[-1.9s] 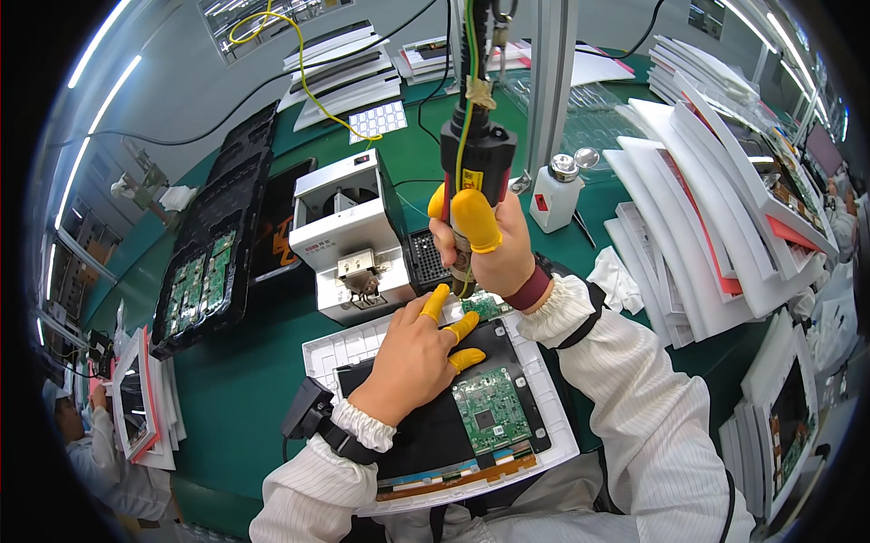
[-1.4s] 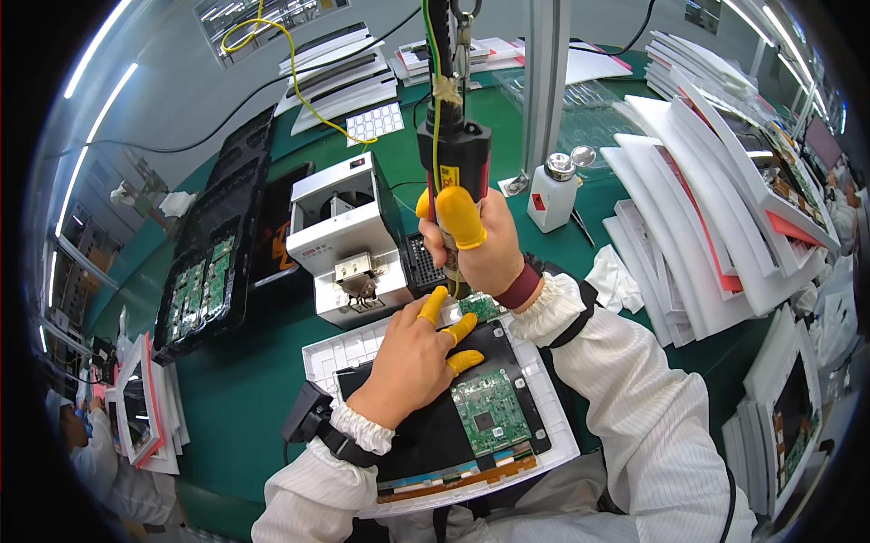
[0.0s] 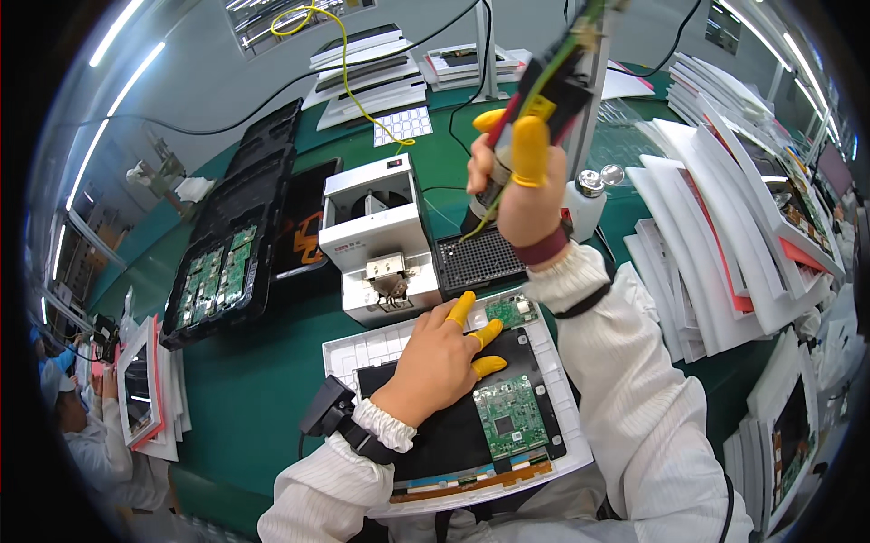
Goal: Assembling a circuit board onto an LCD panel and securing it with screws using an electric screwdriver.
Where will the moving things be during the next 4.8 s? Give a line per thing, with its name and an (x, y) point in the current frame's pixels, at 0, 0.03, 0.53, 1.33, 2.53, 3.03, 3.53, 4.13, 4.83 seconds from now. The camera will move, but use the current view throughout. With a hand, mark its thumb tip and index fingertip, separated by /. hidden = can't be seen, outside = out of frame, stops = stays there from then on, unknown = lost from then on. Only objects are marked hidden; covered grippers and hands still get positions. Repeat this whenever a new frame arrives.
black and red electric screwdriver: (527, 129) (519, 123) (475, 150) (509, 129) (521, 209) (513, 212) (500, 213) (500, 214) (539, 175)
left hand: (496, 359)/(482, 335) (496, 360)/(481, 336) (496, 361)/(485, 333) (491, 360)/(476, 341) (465, 357)/(457, 344) (467, 356)/(457, 346) (464, 357)/(474, 333) (466, 359)/(462, 340) (467, 355)/(465, 332)
right hand: (500, 139)/(477, 135) (503, 126)/(475, 124) (455, 153)/(443, 154) (501, 139)/(465, 138) (491, 234)/(479, 222) (488, 239)/(470, 236) (521, 228)/(468, 238) (522, 231)/(461, 226) (542, 187)/(492, 188)

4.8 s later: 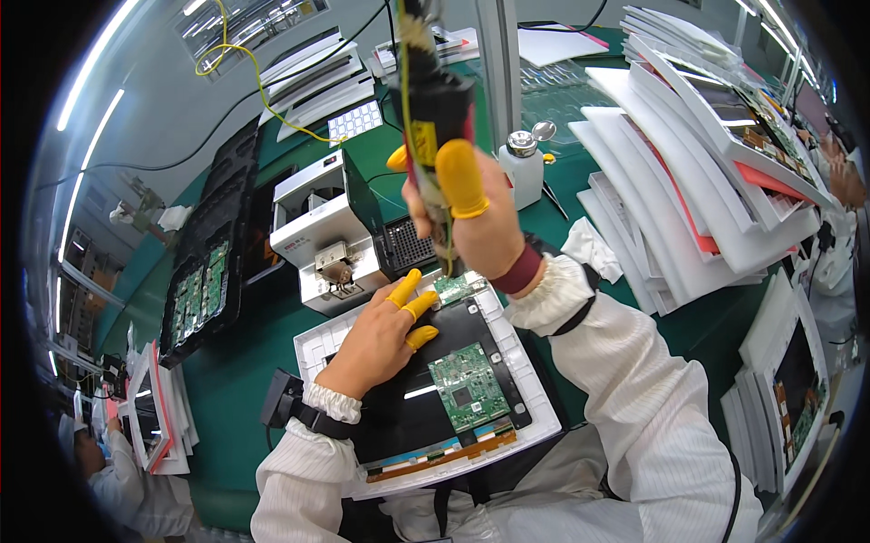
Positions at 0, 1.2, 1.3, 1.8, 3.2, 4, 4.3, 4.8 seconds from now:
black and red electric screwdriver: (435, 143) (434, 127) (428, 121) (454, 120) (375, 139) (386, 115) (442, 151) (403, 192)
left hand: (427, 332)/(423, 309) (384, 376)/(381, 328) (344, 394)/(332, 344) (322, 404)/(299, 368) unknown
right hand: (430, 153)/(398, 165) (405, 155)/(401, 149) (406, 149)/(409, 140) (445, 122)/(408, 130) (362, 148)/(354, 156) (380, 118)/(358, 134) (449, 150)/(389, 170) (383, 213)/(366, 216)

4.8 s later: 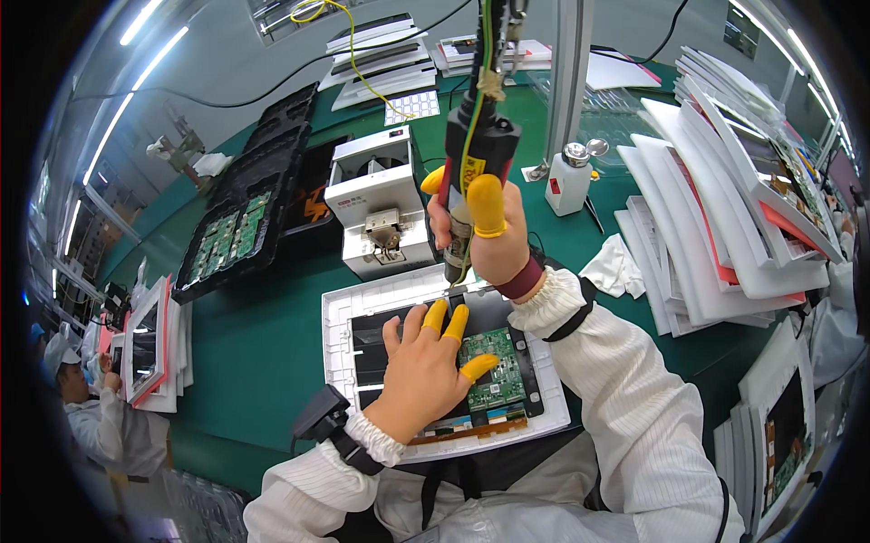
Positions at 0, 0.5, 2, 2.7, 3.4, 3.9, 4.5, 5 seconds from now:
black and red electric screwdriver: (476, 170) (456, 173) (427, 176) (419, 179) (409, 178) stops
right hand: (457, 183)/(436, 184) (444, 191)/(420, 192) (448, 174)/(408, 197) (411, 199)/(409, 205) (396, 216)/(399, 200) (417, 190)/(407, 199) (397, 202)/(398, 195) (402, 201)/(398, 198)

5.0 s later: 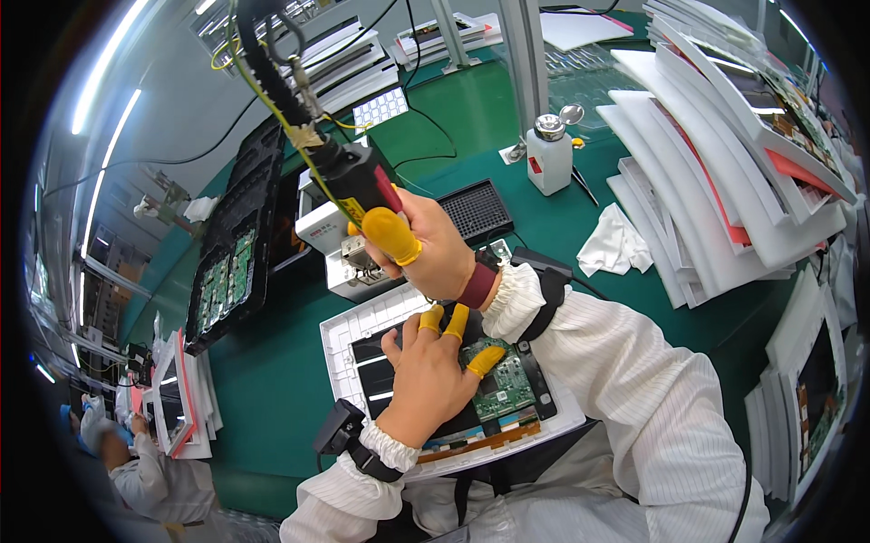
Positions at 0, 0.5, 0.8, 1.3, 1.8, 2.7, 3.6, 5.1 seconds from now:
black and red electric screwdriver: (364, 194) (352, 200) (358, 196) (366, 192) (358, 198) (387, 136) (427, 98) (293, 179)
left hand: (487, 354)/(457, 321) (480, 356)/(448, 340) (480, 356)/(450, 337) (480, 356)/(451, 344) (478, 355)/(449, 341) (462, 353)/(436, 331) (419, 341)/(406, 304) (354, 386)/(331, 355)
right hand: (361, 226)/(362, 221) (354, 232)/(362, 224) (377, 211)/(362, 222) (349, 240)/(362, 216) (352, 231)/(362, 221) (388, 168)/(366, 172) (413, 112)/(404, 114) (278, 194)/(285, 201)

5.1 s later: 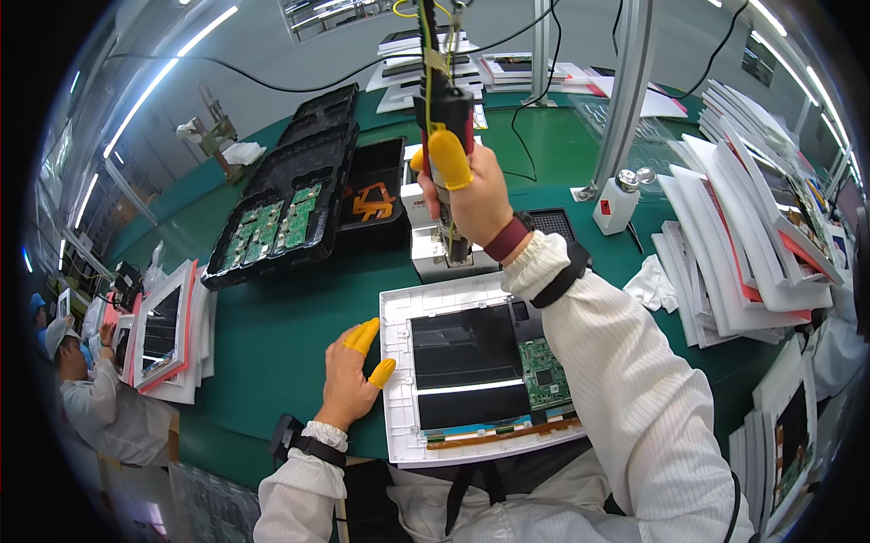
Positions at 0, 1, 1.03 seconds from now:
black and red electric screwdriver: (447, 143) (488, 130) (495, 125)
right hand: (429, 150)/(427, 159) (459, 134)/(449, 148) (467, 129)/(455, 143)

